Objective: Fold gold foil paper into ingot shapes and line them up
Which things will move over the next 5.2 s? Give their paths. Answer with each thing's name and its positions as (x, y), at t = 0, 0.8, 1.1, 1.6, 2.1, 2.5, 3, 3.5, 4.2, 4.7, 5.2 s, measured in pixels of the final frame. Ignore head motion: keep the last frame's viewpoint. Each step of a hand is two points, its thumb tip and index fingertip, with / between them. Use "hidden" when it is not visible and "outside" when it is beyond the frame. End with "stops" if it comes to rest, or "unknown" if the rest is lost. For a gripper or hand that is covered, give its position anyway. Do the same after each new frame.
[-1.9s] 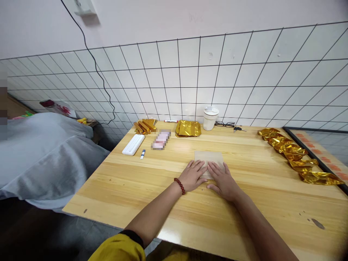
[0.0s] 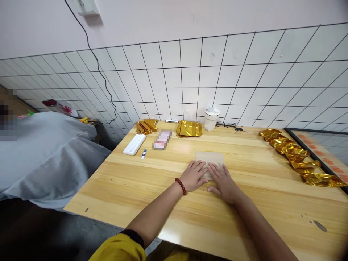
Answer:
left hand: (209, 181)/(209, 168) (209, 182)/(209, 170) (209, 182)/(209, 170) (209, 182)/(209, 170) (209, 182)/(209, 168) (209, 181)/(209, 169) (209, 182)/(208, 170) (209, 181)/(209, 169) (209, 182)/(209, 170) (210, 180)/(209, 170) (227, 176)/(223, 162)
right hand: (207, 187)/(206, 167) (214, 178)/(217, 164) (214, 176)/(220, 163) (214, 176)/(219, 160) (207, 186)/(207, 167) (212, 179)/(212, 164) (215, 175)/(219, 163) (209, 182)/(210, 165) (215, 176)/(218, 163) stops

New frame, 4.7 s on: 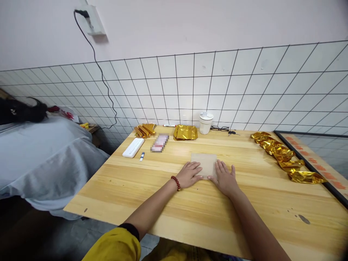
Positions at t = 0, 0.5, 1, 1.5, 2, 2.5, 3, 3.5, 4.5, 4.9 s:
left hand: (203, 178)/(203, 170) (219, 174)/(216, 162) (211, 177)/(209, 162) (200, 178)/(198, 163) (200, 177)/(198, 163) (200, 177)/(198, 163) (200, 178)/(199, 161) (201, 183)/(204, 170) stops
right hand: (210, 173)/(214, 163) (211, 173)/(214, 163) (210, 173)/(214, 163) (210, 173)/(215, 162) (203, 179)/(206, 165) (209, 174)/(213, 163) (210, 173)/(215, 163) (211, 172)/(219, 163) (205, 178)/(208, 164) (210, 174)/(215, 163)

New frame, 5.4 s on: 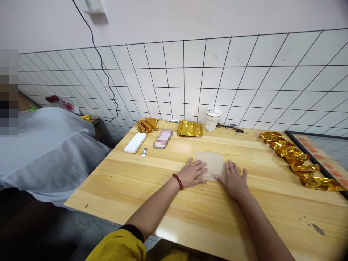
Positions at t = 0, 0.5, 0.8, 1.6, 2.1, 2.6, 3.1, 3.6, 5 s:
right hand: (217, 174)/(225, 164) (210, 180)/(215, 161) (203, 189)/(204, 166) (209, 179)/(211, 165) (216, 174)/(220, 163) (219, 173)/(224, 163) (219, 172)/(226, 162) (207, 184)/(207, 167) (216, 175)/(220, 160)

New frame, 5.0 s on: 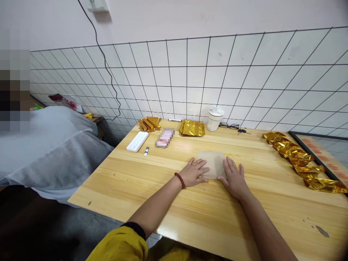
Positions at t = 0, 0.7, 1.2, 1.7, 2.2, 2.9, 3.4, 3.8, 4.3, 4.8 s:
right hand: (218, 175)/(223, 160) (215, 177)/(216, 164) (221, 172)/(227, 163) (213, 183)/(213, 166) (213, 180)/(214, 164) (217, 175)/(221, 163) stops

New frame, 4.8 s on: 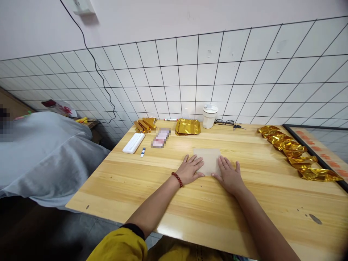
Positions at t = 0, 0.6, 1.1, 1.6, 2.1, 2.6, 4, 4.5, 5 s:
left hand: (205, 176)/(205, 163) (204, 174)/(203, 160) (204, 172)/(198, 157) (203, 173)/(205, 165) unknown

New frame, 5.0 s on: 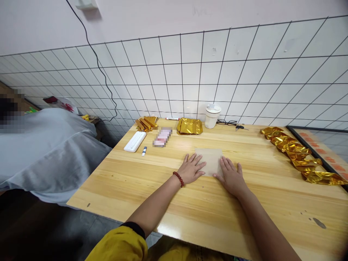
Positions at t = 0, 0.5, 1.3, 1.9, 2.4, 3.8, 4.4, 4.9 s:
right hand: (215, 172)/(219, 160) (215, 172)/(219, 159) (209, 176)/(211, 162) (214, 172)/(218, 160) stops

